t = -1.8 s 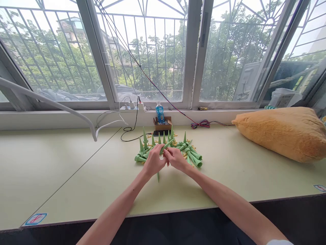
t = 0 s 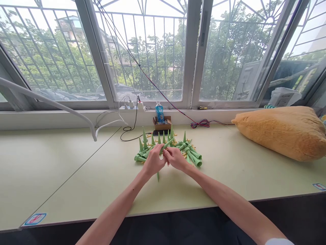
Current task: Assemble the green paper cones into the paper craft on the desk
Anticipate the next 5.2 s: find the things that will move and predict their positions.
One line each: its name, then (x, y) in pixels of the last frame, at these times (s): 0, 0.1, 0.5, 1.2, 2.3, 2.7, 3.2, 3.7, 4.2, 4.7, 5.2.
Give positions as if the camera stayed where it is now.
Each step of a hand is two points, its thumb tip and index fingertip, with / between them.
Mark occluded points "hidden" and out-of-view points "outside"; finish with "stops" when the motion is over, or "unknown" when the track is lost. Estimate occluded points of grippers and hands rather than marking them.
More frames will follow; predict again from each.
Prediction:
left hand: (164, 155)/(167, 147) (164, 155)/(167, 147) (164, 155)/(168, 147) (166, 153)/(168, 147) (165, 153)/(167, 146) (166, 152)/(168, 145) (167, 152)/(167, 144) (167, 146)/(168, 152) (166, 145)/(165, 155) (168, 146)/(169, 153) (168, 148)/(172, 148)
right hand: (163, 150)/(167, 158) (163, 150)/(166, 158) (163, 150)/(166, 159) (163, 148)/(164, 157) (164, 148)/(162, 156) (165, 148)/(163, 155) (165, 148)/(164, 155) (170, 140)/(163, 155) (168, 142)/(163, 155) (168, 145)/(164, 156) (168, 145)/(166, 157)

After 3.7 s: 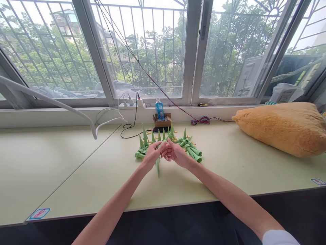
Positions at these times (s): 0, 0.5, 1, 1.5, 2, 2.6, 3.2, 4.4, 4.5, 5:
right hand: (170, 137)/(163, 152) (168, 139)/(163, 152) (168, 141)/(164, 153) (168, 142)/(166, 153) (168, 142)/(166, 154) (169, 139)/(165, 153) (170, 138)/(165, 153) (165, 143)/(166, 152) stops

